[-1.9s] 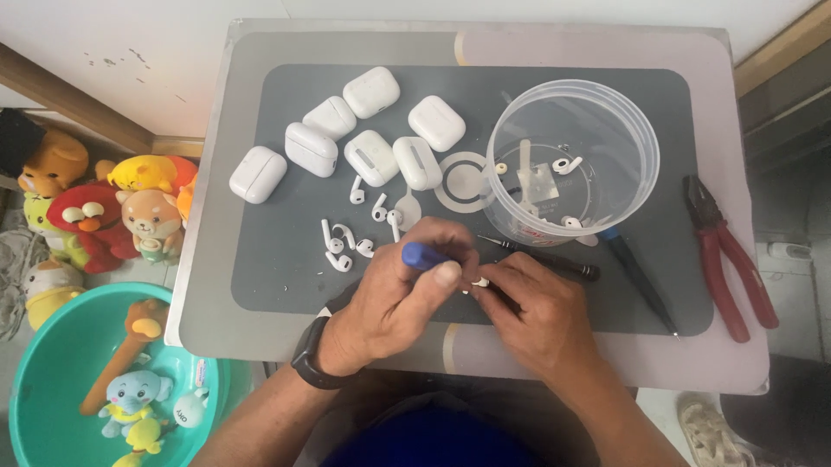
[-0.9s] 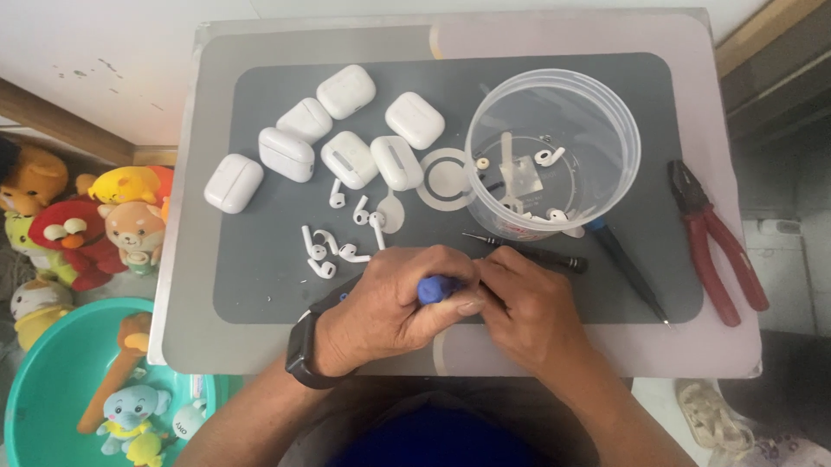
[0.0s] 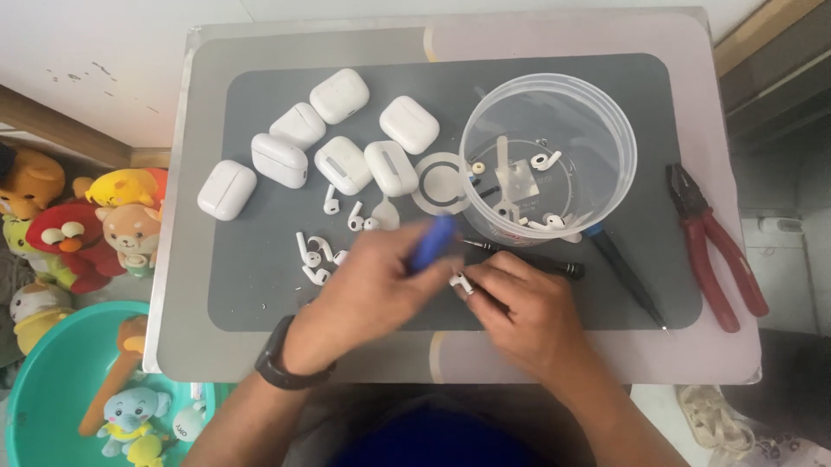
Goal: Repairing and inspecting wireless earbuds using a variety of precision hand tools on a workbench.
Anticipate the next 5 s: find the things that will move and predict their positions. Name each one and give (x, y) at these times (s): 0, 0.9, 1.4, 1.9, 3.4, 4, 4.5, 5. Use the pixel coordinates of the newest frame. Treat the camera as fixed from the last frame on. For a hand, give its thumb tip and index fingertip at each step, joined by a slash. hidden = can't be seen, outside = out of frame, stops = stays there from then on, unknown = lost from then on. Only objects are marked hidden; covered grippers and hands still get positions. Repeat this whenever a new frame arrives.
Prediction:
blue-handled screwdriver: (432, 244) (441, 265) (432, 267) (391, 224) (451, 278) (430, 262) stops
left hand: (458, 263)/(452, 256) (460, 278)/(444, 294) (438, 284)/(427, 301) (406, 238)/(430, 231) (460, 297)/(474, 266) (448, 280)/(461, 258) stops

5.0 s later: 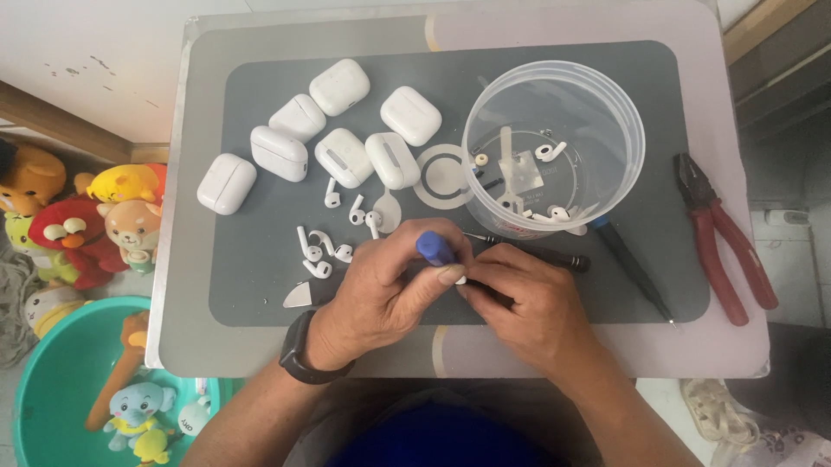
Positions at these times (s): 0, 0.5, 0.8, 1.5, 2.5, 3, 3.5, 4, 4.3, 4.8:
blue-handled screwdriver: (436, 249) (430, 254) (433, 258) (436, 265) (445, 274) (452, 284) (462, 291) (375, 234) (361, 222) (367, 217)
white wireless earbud: (461, 280) (459, 281) hidden hidden hidden hidden hidden (458, 271) (451, 266) (441, 262)
left hand: (451, 268)/(464, 245) (450, 272)/(461, 249) (451, 274)/(464, 254) (451, 278)/(472, 249) (459, 288)/(484, 255) (469, 293)/(492, 263) (472, 305)/(496, 271) (390, 251)/(412, 218) (375, 238)/(386, 212) (380, 227)/(389, 195)
right hand: (461, 279)/(458, 274) (462, 277)/(457, 271) (463, 279)/(457, 273) (463, 278)/(461, 277) (461, 278)/(463, 280) (462, 277)/(465, 285) (453, 286)/(462, 285) (464, 285)/(460, 267) (462, 287)/(462, 249) (454, 273)/(455, 251)

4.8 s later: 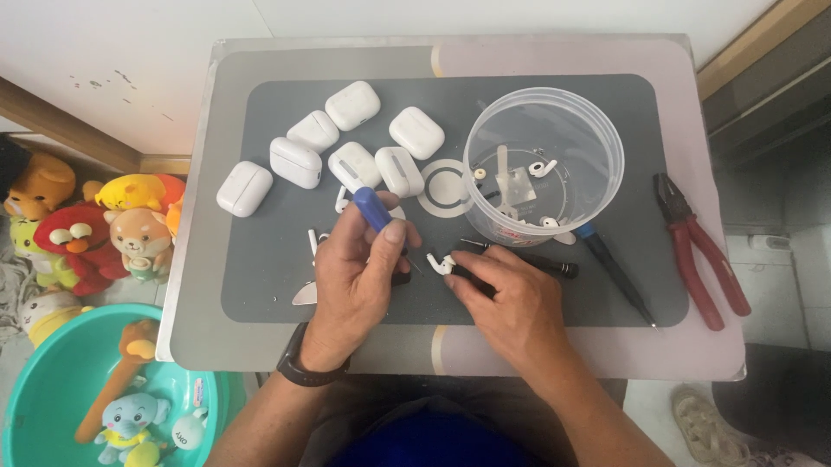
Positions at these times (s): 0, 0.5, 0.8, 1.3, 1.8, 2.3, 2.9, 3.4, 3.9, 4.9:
blue-handled screwdriver: (378, 217) (390, 216) (387, 226) (411, 244) (422, 267) (423, 262) (449, 251) (455, 236) (454, 235) (440, 234)
white wireless earbud: (441, 265) (440, 265) (441, 265) (443, 274) (452, 280) (452, 278) hidden hidden hidden (448, 270)
left hand: (390, 225)/(398, 198) (404, 226)/(413, 199) (402, 235)/(409, 204) (423, 255)/(435, 221) (446, 280)/(453, 250) (443, 273)/(454, 247) (458, 267)/(476, 230) (466, 259)/(481, 211) (465, 256)/(483, 211) (445, 257)/(456, 231)
right hand: (453, 275)/(454, 255) (454, 265)/(455, 255) (455, 276)/(447, 261) (457, 278)/(450, 271) (457, 286)/(451, 274) (461, 282)/(454, 273) (457, 278)/(453, 277) (449, 281)/(452, 278) (447, 277)/(446, 274) (462, 297)/(467, 273)

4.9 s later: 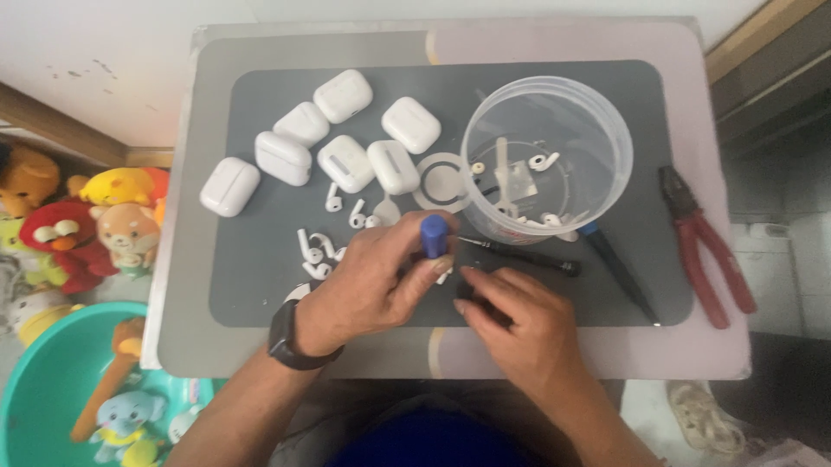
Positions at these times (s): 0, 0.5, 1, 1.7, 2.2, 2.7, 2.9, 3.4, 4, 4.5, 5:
blue-handled screwdriver: (435, 237) (426, 239) (431, 235) (422, 253) (440, 242) (426, 310) (439, 310) (439, 325) (431, 282) (426, 278) (415, 289)
white wireless earbud: (444, 275) (440, 275) hidden hidden (430, 295) (443, 319) (447, 318) (465, 334) (447, 302) (443, 310) (437, 316)
red-handled pliers: (700, 240) (691, 243) (694, 236) (464, 273) (619, 211) (704, 249) (674, 238) (655, 260) stops
left hand: (441, 262)/(452, 233) (435, 265)/(445, 243) (438, 263)/(441, 237) (434, 267)/(435, 251) (447, 267)/(447, 242) (430, 327)/(414, 307) (431, 320)/(410, 322) (446, 347)/(418, 366) (433, 300)/(424, 320) (429, 320)/(416, 327) (422, 318)/(422, 337)
right hand: (459, 299)/(463, 275) (667, 271)/(701, 225) (700, 280)/(709, 217) (548, 256)/(500, 227) (648, 251)/(616, 132) (676, 274)/(712, 239) (649, 261)/(681, 227) (481, 348)/(480, 326) (461, 299)/(457, 306) (455, 310)/(449, 296) (448, 321)/(445, 302)

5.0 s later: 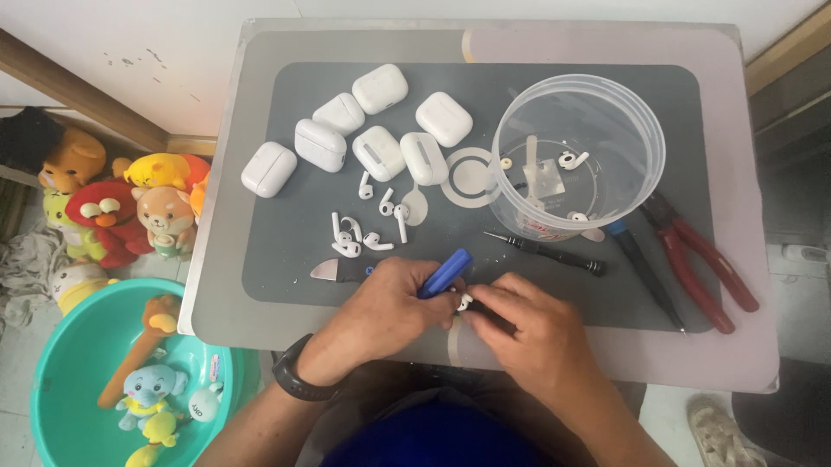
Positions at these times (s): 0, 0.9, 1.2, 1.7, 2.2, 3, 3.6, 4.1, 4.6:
blue-handled screwdriver: (444, 274) (392, 283) (394, 279) (398, 281) (404, 281) (395, 273) (374, 255) (375, 259) (400, 272)
left hand: (448, 303)/(448, 321) (450, 292)/(440, 292) (455, 287)/(438, 295) (430, 287)/(443, 286) (439, 288)/(442, 288) (430, 279)/(432, 287) (402, 259)/(419, 260) (411, 258)/(425, 279) (431, 284)/(426, 281)
right hand: (473, 310)/(471, 290) (472, 306)/(471, 292) (470, 307)/(469, 293) (469, 306)/(472, 294) (469, 309)/(470, 294) (471, 305)/(470, 288) (473, 289)/(462, 278) (466, 289)/(465, 293) (465, 295)/(464, 299)

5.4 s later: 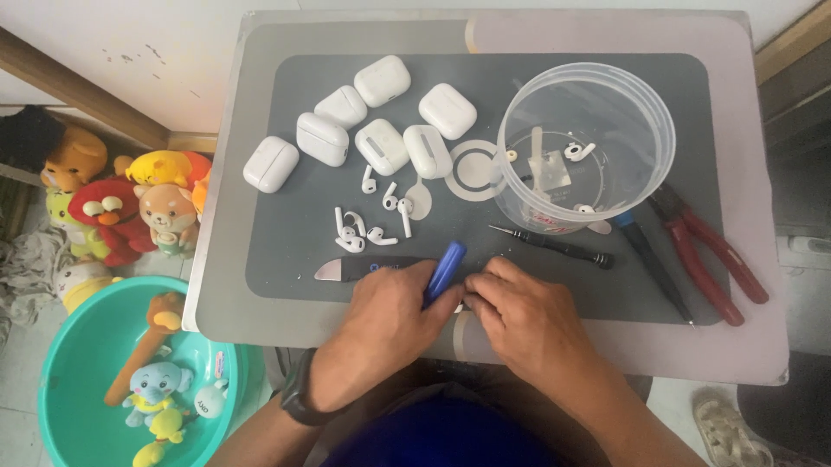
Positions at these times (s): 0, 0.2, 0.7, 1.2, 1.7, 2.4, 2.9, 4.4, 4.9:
blue-handled screwdriver: (444, 274) (447, 302) (448, 290) (460, 297) (354, 251) (411, 294) (422, 294) (425, 294) (432, 305)
white wireless earbud: (461, 306) (462, 312) (467, 299) (476, 304) (476, 287) stops
left hand: (455, 289)/(426, 306) (451, 319)/(441, 314) (460, 311)/(431, 319) (465, 316)/(439, 324) (394, 262)/(397, 230) (448, 302)/(449, 289) (454, 300)/(455, 287) (462, 298)/(458, 289) (471, 305)/(465, 295)
right hand: (472, 296)/(477, 298) (473, 295)/(483, 300) (482, 299)/(490, 301) (488, 305)/(484, 301) (493, 287)/(491, 290) (493, 292)/(499, 302) stops

